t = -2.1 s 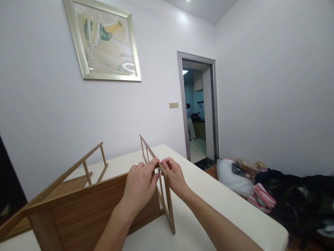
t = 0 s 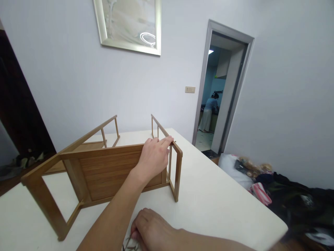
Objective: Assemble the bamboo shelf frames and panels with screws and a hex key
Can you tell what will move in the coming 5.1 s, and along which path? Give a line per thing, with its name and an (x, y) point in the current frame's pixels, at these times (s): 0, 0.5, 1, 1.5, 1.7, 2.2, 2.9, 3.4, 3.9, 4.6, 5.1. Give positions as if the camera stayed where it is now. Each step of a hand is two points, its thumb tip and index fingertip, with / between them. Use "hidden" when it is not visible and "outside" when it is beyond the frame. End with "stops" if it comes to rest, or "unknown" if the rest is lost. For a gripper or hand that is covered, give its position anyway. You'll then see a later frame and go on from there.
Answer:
right hand: (138, 238)/(133, 236) (163, 230)/(158, 232) (180, 180)/(177, 182) (174, 184)/(172, 185) (174, 183)/(171, 181) (175, 184)/(171, 177) (174, 182)/(172, 185) (175, 182)/(172, 183) (174, 183)/(172, 183) (173, 182)/(172, 184) (174, 186)/(174, 186)

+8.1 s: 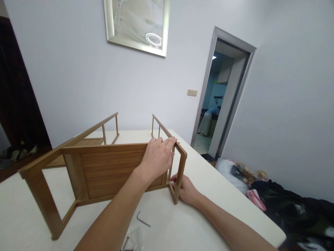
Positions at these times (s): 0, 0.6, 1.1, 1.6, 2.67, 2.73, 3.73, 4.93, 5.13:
right hand: (174, 185)/(172, 183) (174, 185)/(171, 185) (174, 184)/(172, 185) (174, 185)/(172, 185) (176, 187)/(173, 187) (176, 188)/(173, 188) (177, 136)/(178, 146) (180, 186)/(176, 189) (184, 159)/(180, 166)

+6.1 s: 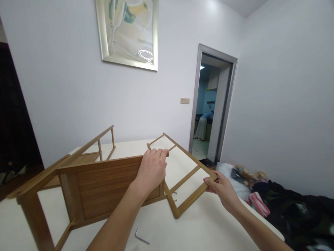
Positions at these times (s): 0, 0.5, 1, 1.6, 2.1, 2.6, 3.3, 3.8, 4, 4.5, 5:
bamboo shelf panel with attached side frame: (104, 188) (104, 187) (106, 187) (109, 182) (108, 185) (115, 174) (111, 176) (111, 174) (112, 173) stops
left hand: (164, 160)/(168, 154) (165, 161)/(167, 155) (165, 161)/(167, 155) (121, 193)/(126, 180) (54, 225)/(60, 224) (76, 188)/(77, 193) (119, 202)/(117, 193) (146, 199)/(128, 185) (143, 193)/(121, 183) stops
right hand: (204, 177)/(207, 171) (210, 192)/(209, 191) (211, 194)/(211, 189) (158, 181)/(161, 169) (160, 180)/(160, 177) (154, 184)/(153, 185) (146, 188)/(147, 191) (145, 202)/(141, 200) (153, 192)/(148, 187) (196, 175)/(197, 174) (195, 167)/(197, 164)

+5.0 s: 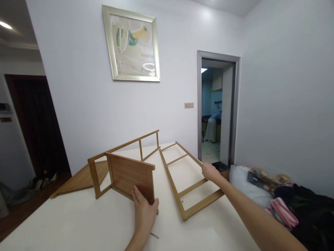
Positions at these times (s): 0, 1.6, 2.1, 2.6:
bamboo ladder-shaped side frame: (185, 172) (209, 179) hidden hidden
bamboo shelf panel with attached side frame: (125, 175) hidden (132, 170) hidden
right hand: (200, 170)/(202, 167) (245, 189)/(245, 194) unknown

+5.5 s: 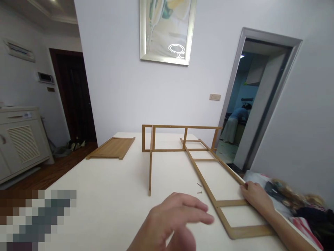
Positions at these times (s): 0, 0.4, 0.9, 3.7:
right hand: (244, 184)/(246, 188) (236, 177)/(238, 177) (248, 189)/(251, 193) (241, 187)/(235, 176)

